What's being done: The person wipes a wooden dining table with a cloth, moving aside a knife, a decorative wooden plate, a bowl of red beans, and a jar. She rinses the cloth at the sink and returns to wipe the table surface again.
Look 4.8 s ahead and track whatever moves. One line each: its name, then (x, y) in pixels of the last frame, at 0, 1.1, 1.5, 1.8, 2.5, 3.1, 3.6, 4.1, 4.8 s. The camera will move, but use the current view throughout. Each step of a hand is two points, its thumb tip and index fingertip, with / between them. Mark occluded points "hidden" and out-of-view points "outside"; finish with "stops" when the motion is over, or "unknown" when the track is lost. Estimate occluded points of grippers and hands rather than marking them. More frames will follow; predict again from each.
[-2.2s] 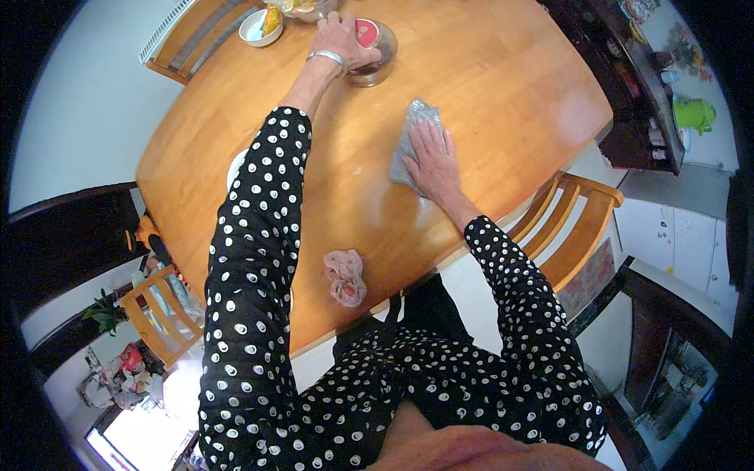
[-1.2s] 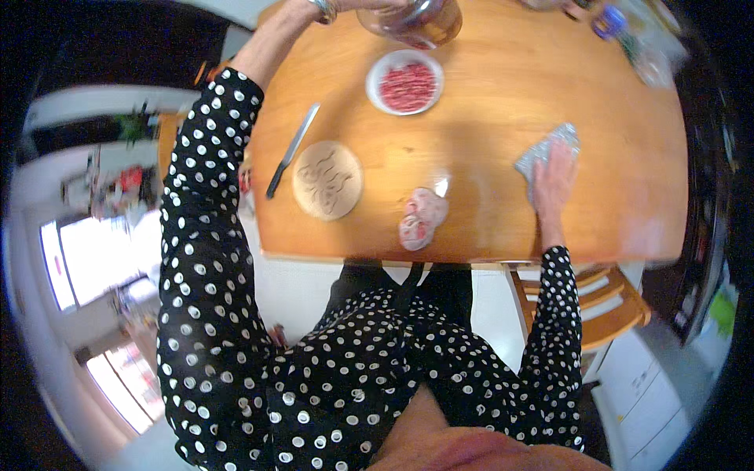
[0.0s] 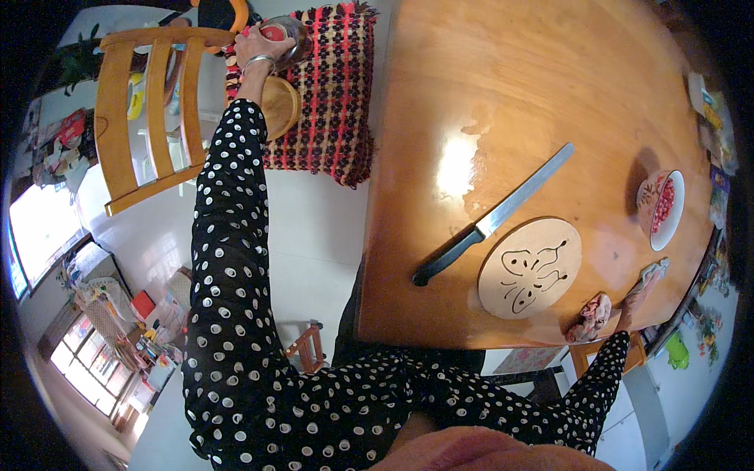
glass jar with red lid: (284, 40) (259, 91) stops
grey wiping cloth: (649, 280) (598, 249) (567, 233) (548, 237) (549, 241) (542, 237) (540, 237) (493, 215) (503, 226)
crumpled pink plastic bag: (590, 318) (590, 318) (513, 301) (509, 295) (499, 299) stops
round wooden butterfly plate: (530, 267) (530, 267) (530, 267) (530, 267) (431, 230) (447, 221) (446, 212) (450, 217) (447, 269)
left hand: (292, 39)/(255, 24) (471, 263)/(489, 243) (486, 281)/(511, 263) (491, 267)/(502, 253) (384, 213)/(371, 213) (407, 205)/(382, 196) (401, 197)/(374, 190) (398, 194)/(384, 191) (413, 219)/(407, 205)
right hand: (646, 278)/(657, 269) (588, 247)/(603, 241) (562, 231)/(580, 222) (543, 239)/(559, 227) (540, 242)/(557, 231) (535, 243)/(545, 231) (538, 242)/(543, 232) (494, 205)/(498, 195) (507, 215)/(510, 205)

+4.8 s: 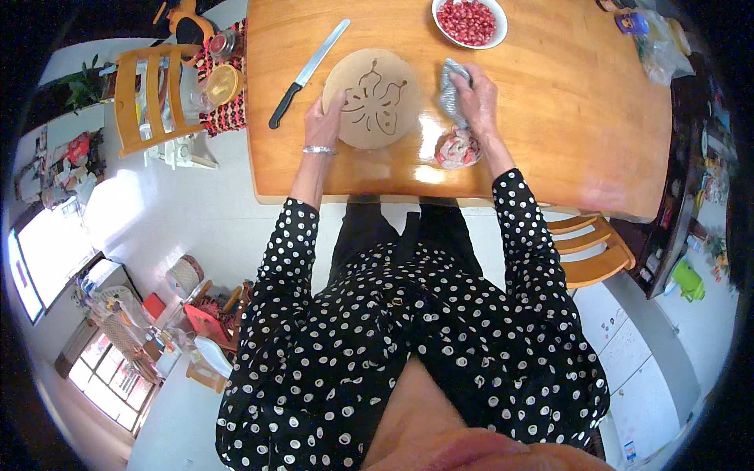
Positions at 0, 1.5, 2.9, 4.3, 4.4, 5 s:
grey wiping cloth: (454, 91) (382, 68) (360, 97) (470, 109) (462, 127) (380, 70)
crumpled pink plastic bag: (457, 148) (457, 148) (457, 148) (457, 148) (455, 150) (383, 70)
round wooden butterfly plate: (371, 99) (330, 88) (350, 65) (334, 97) (336, 101) (390, 112)
left hand: (347, 90)/(346, 89) (281, 98)/(289, 91) (297, 78)/(311, 74) (287, 97)/(300, 93) (288, 100)/(300, 98) (358, 97)/(352, 116)
right hand: (450, 74)/(452, 68) (380, 50)/(380, 53) (375, 106)/(359, 91) (457, 121)/(457, 98) (456, 140)/(461, 113) (391, 74)/(384, 51)

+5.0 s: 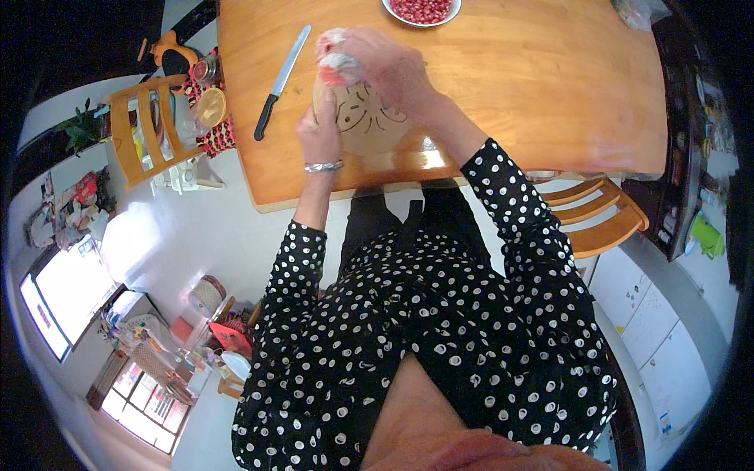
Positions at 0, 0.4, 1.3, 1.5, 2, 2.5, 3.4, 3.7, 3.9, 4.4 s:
grey wiping cloth: (342, 62) (401, 91) (422, 125) (425, 95) (451, 92) (474, 93) (490, 96) (483, 95) stops
crumpled pink plastic bag: (335, 61) (385, 96) (401, 123) (398, 89) (416, 67) (439, 61) (459, 63) (452, 61) (446, 60) (444, 65)
round wooden butterfly plate: (365, 104) (363, 105) (376, 104) (374, 119) (226, 138) (254, 103) (285, 106) (266, 101) stops
long black-handled knife: (282, 81) (282, 81) (282, 81) (282, 81) (282, 81) (282, 81) (282, 81) (282, 81) (303, 76) (231, 106)
left hand: (332, 95)/(331, 114) (329, 103)/(334, 113) (346, 104)/(354, 98) (345, 114)/(351, 107) (210, 159)/(211, 151) (245, 112)/(244, 111) (269, 125)/(269, 125) (276, 108)/(268, 106) (333, 115)/(317, 106) (265, 116)/(255, 113)
right hand: (354, 65)/(342, 43) (389, 91)/(395, 77) (414, 120)/(403, 108) (420, 86)/(416, 71) (446, 70)/(450, 58) (470, 66)/(479, 60) (486, 72)/(496, 64) (481, 71)/(491, 64) (475, 70)/(483, 61) (474, 71)/(483, 64)

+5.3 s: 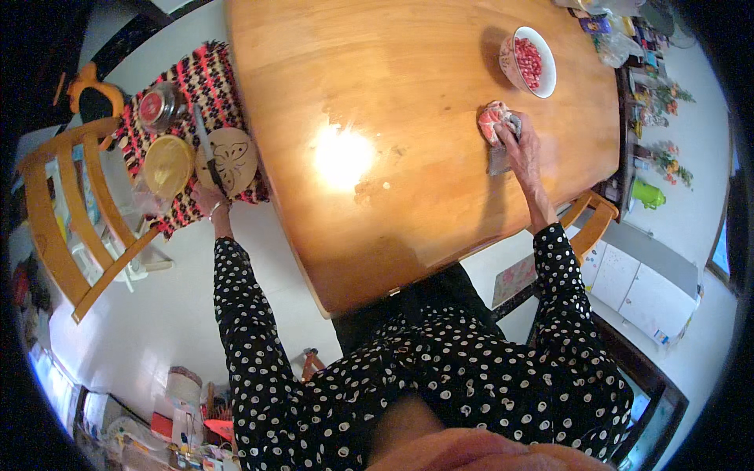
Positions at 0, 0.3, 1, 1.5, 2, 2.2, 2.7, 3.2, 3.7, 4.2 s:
grey wiping cloth: (503, 148) (497, 151) (536, 135) (546, 139) (541, 110) (530, 102) (492, 31) (445, 33) (473, 39) (482, 43)
crumpled pink plastic bag: (495, 121) (494, 129) (444, 102) stops
long black-handled knife: (207, 151) (138, 158) stops
white bowl of red beans: (528, 62) (528, 62) (528, 62) (462, 54) (470, 46) (440, 12) (66, 163) (56, 185) (79, 140) (96, 132)
left hand: (214, 186)/(201, 181) (205, 179)/(186, 177) (427, 105)/(401, 86) (396, 55)/(391, 67) (422, 63)/(414, 72) (384, 38)/(380, 52) (143, 155)/(159, 150) (81, 191)/(89, 201) (97, 148)/(100, 149) (110, 138)/(115, 139)
right hand: (498, 126)/(506, 115) (493, 126)/(499, 114) (544, 112)/(537, 103) (550, 126)/(549, 119) (537, 108)/(539, 96) (532, 111)/(536, 89) (499, 47)/(489, 25) (461, 46)/(450, 25) (483, 51)/(476, 36) (489, 55)/(484, 41)

